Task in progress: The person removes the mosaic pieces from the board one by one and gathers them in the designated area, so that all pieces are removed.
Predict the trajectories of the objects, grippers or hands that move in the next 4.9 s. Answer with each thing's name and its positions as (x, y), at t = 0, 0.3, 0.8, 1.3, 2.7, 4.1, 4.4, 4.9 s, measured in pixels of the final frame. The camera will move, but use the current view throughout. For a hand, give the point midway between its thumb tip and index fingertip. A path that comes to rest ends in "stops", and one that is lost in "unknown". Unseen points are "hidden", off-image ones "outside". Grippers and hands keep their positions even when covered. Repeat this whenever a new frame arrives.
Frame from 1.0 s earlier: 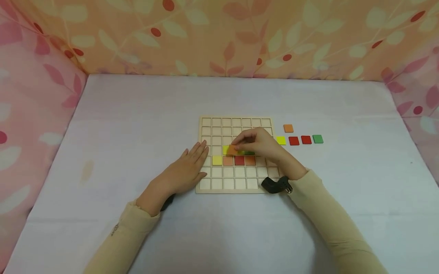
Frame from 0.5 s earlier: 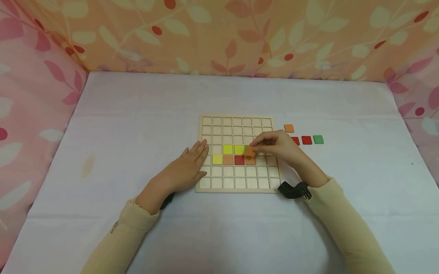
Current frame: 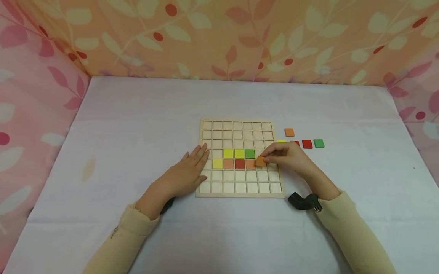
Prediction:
orange square tile: (261, 162) (269, 165) (272, 166) (277, 164) (285, 159) stops
right hand: (263, 159) (269, 162) (274, 162) (279, 160) (285, 157) (287, 155) (288, 155) (277, 150)

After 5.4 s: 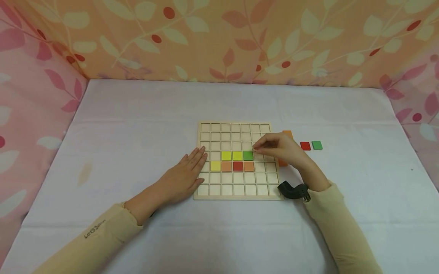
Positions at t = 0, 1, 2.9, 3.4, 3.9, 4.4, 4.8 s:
right hand: (255, 151) (236, 151) (228, 156) (227, 154) (227, 153) stops

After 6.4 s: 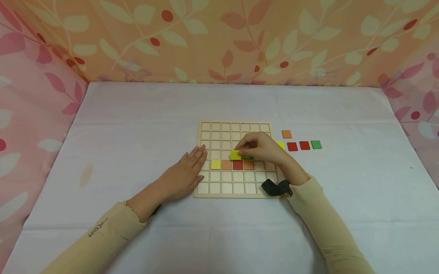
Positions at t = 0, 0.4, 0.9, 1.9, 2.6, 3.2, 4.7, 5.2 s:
yellow square tile: (235, 155) (244, 157) (258, 158) (284, 156) (294, 159) (294, 160) stops
right hand: (236, 152) (246, 154) (259, 156) (287, 153) (295, 156) (295, 156) stops

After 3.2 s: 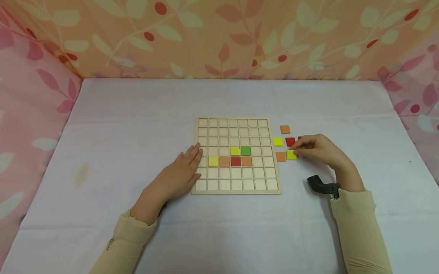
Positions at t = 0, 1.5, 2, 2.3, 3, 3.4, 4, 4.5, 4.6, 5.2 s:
right hand: (294, 152) (298, 152) (297, 151) (288, 149) (258, 146) (244, 147) (238, 148) stops

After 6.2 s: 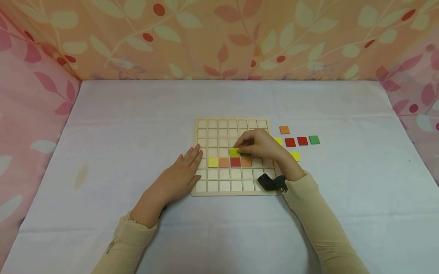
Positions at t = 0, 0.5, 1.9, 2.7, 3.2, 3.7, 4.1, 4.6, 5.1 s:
yellow square tile: (235, 153) (235, 152) (260, 158) (268, 158) (274, 157) (282, 156) (289, 154) (296, 154) (302, 154)
right hand: (235, 151) (236, 150) (260, 156) (270, 156) (276, 155) (284, 153) (292, 151) (298, 151) (305, 151)

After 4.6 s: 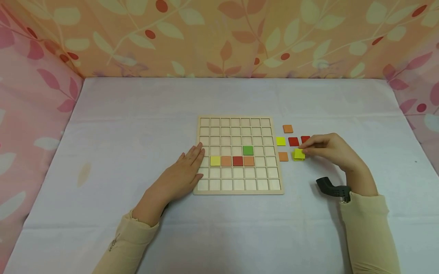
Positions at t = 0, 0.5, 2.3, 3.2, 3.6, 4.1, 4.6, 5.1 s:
yellow square tile: (300, 154) (305, 154) (310, 155) (312, 155) (312, 155) (312, 155) hidden hidden
right hand: (301, 151) (308, 150) (312, 153) (317, 149) (312, 147) (290, 148) (273, 146) (259, 147)

